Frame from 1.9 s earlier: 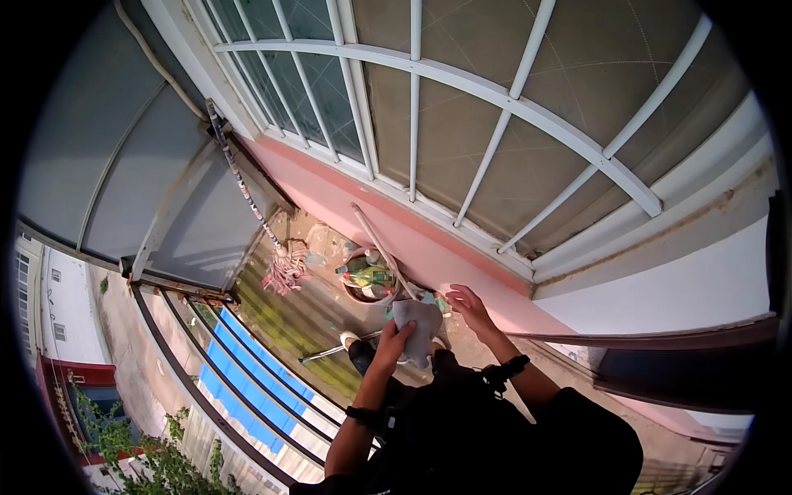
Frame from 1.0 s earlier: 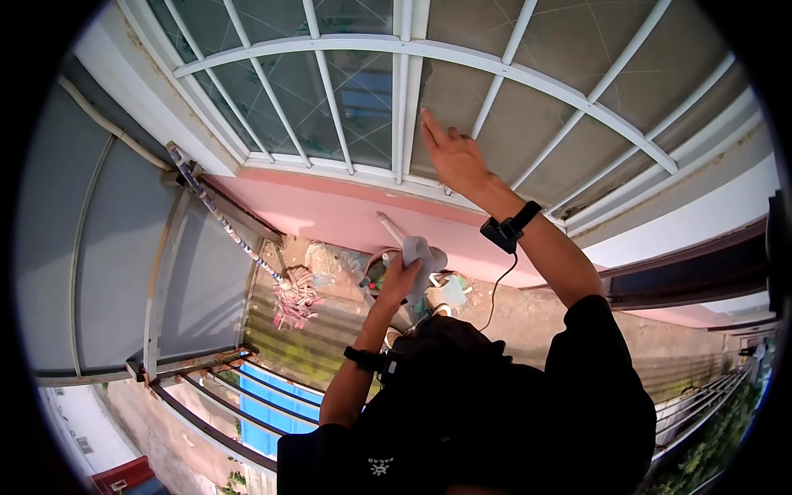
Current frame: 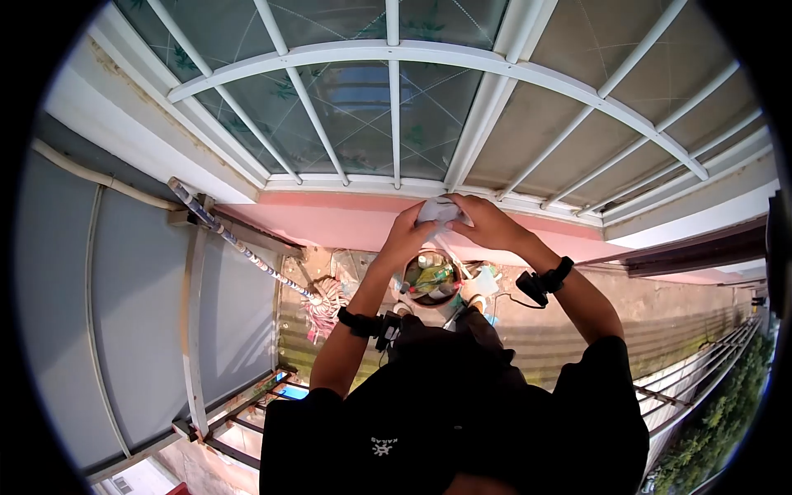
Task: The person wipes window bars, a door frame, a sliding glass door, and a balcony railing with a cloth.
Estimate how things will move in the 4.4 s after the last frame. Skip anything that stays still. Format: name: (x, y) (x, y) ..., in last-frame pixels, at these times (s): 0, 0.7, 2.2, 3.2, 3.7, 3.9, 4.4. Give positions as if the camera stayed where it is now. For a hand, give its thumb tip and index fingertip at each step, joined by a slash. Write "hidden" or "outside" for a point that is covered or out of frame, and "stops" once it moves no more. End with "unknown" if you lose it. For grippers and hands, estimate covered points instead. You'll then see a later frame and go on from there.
grey cleaning cloth: (439, 214) (434, 206) (486, 111) (498, 99) (500, 105) (501, 92) (502, 101)
left hand: (440, 222)/(445, 206) (420, 203)/(421, 193) (454, 85)/(455, 90) (484, 110)/(490, 95) (490, 103)/(494, 85) (485, 99)/(489, 81) (483, 108)/(481, 94)
right hand: (454, 227)/(450, 203) (445, 206)/(450, 185) (506, 140)/(517, 109) (500, 105)/(517, 98) (506, 97)/(522, 91) (505, 102)/(522, 96) (507, 108)/(521, 106)

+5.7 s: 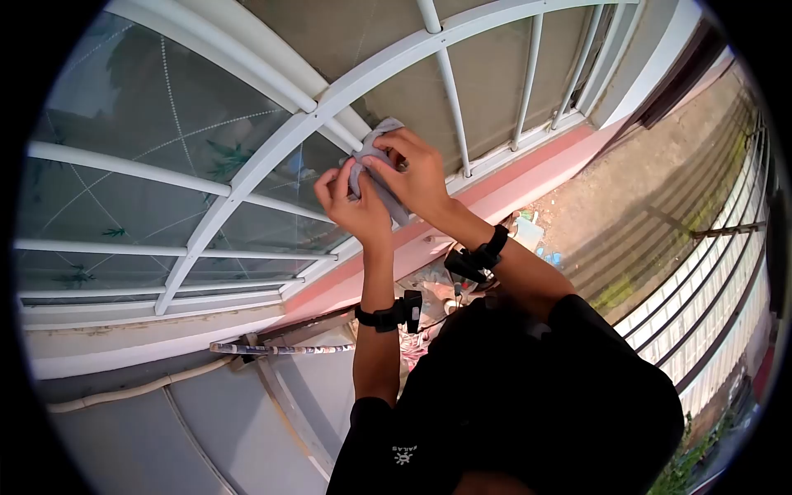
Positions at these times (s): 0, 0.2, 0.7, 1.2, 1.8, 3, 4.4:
grey cleaning cloth: (375, 165) (353, 149) (384, 172) (352, 148) (397, 187) (438, 250) (418, 224)
left hand: (365, 173)/(357, 159) (344, 153)/(334, 140) (376, 179)/(368, 167) (345, 154)/(333, 141) (389, 190)/(383, 182) (426, 240)/(426, 225) (407, 210)/(401, 207)
right hand: (370, 162)/(381, 145) (348, 144)/(358, 120) (384, 171)/(388, 154) (353, 149)/(358, 125) (398, 184)/(403, 170) (441, 229)/(449, 221) (431, 211)/(436, 205)

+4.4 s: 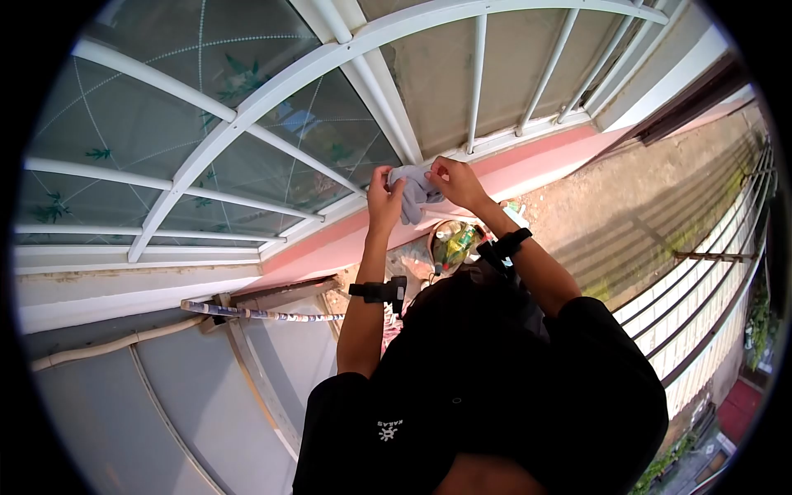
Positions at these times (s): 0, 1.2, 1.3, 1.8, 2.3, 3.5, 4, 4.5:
grey cleaning cloth: (416, 189) (418, 180) (417, 180) (420, 183) (432, 221) (394, 290) (462, 261) (586, 259)
left hand: (406, 174)/(401, 170) (407, 162)/(407, 177) (407, 163)/(407, 177) (410, 167)/(408, 178) (422, 204)/(424, 204) (393, 272)/(399, 266) (461, 260)/(457, 245) (573, 267)/(574, 258)
right hand: (431, 179)/(436, 173) (420, 149)/(431, 148) (420, 153)/(431, 152) (421, 154)/(431, 153) (442, 199)/(446, 191) (395, 298)/(393, 286) (484, 264)/(482, 252) (597, 256)/(585, 247)

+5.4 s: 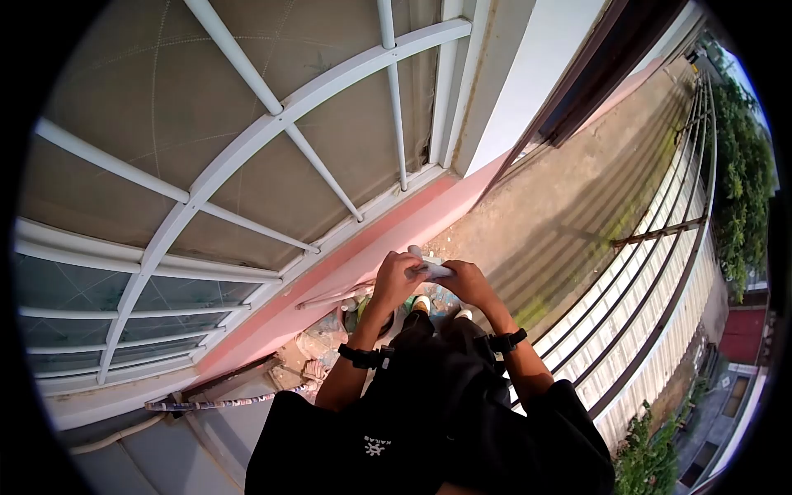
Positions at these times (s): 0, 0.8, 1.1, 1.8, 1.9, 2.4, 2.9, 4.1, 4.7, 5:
grey cleaning cloth: (427, 266) (539, 211) (585, 202) (602, 138) (597, 128) (588, 112) (604, 100) (631, 101) (631, 49) (627, 34)
left hand: (430, 276)/(424, 265) (536, 201)/(531, 205) (582, 182)/(577, 184) (602, 133)/(600, 134) (594, 122)/(592, 123) (585, 102)/(582, 103) (598, 93)/(594, 94) (631, 96)/(627, 96) (632, 41)/(630, 39) (623, 29)/(623, 27)
right hand: (442, 281)/(444, 271) (556, 213)/(559, 201) (591, 220)/(589, 199) (611, 141)/(610, 140) (610, 133)/(609, 133) (606, 121)/(604, 111) (614, 104)/(612, 102) (632, 106)/(630, 98) (634, 55)/(632, 56) (632, 37)/(631, 36)

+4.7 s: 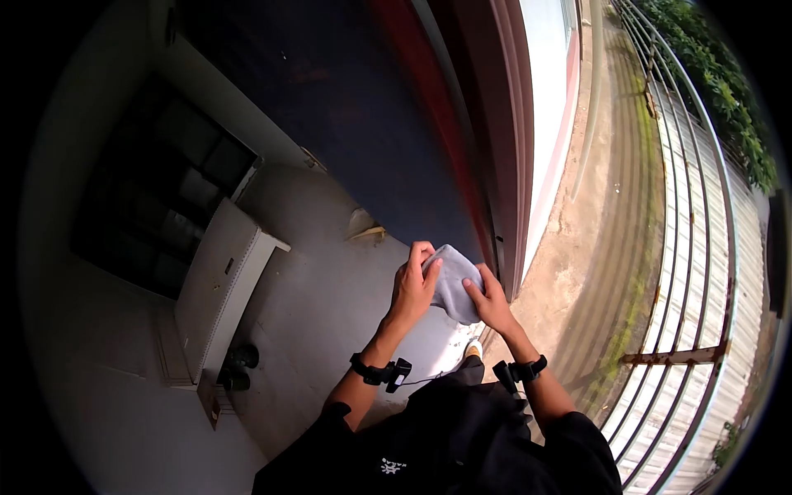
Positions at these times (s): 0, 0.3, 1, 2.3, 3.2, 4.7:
grey cleaning cloth: (454, 282) (431, 240) (412, 127) outside (380, 13) (442, 67)
left hand: (443, 261)/(438, 258) (418, 233)/(416, 223) (424, 126)/(398, 95) outside (374, 27)/outside (435, 81)/(450, 53)
right hand: (469, 282)/(471, 277) (446, 233)/(445, 224) (435, 169)/(432, 137) (397, 115)/(390, 51) (362, 89)/(370, 41) (429, 141)/(446, 80)

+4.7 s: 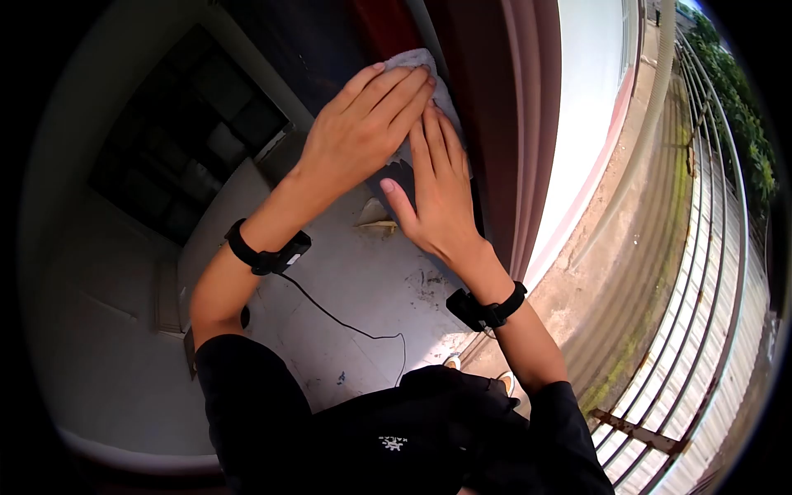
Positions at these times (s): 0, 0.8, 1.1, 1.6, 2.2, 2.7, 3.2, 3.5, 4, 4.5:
grey cleaning cloth: (418, 99) (466, 212) (459, 187) (487, 253) (483, 236) (489, 271) (486, 252) (489, 280) (488, 270) (490, 289)
left hand: (408, 115)/(430, 84) (448, 242)/(474, 213) (445, 210)/(472, 177) (471, 273)/(493, 253) (456, 244)/(489, 230) (467, 281)/(492, 271) (462, 265)/(487, 251) (469, 289)/(491, 279) (473, 284)/(491, 273) (477, 302)/(495, 293)
right hand: (390, 180)/(420, 115) (436, 254)/(475, 216) (419, 234)/(466, 183) (465, 262)/(491, 244) (459, 250)/(485, 233) (473, 282)/(491, 271) (464, 263)/(481, 250) (475, 288)/(489, 279) (463, 281)/(481, 271) (473, 299)/(489, 290)

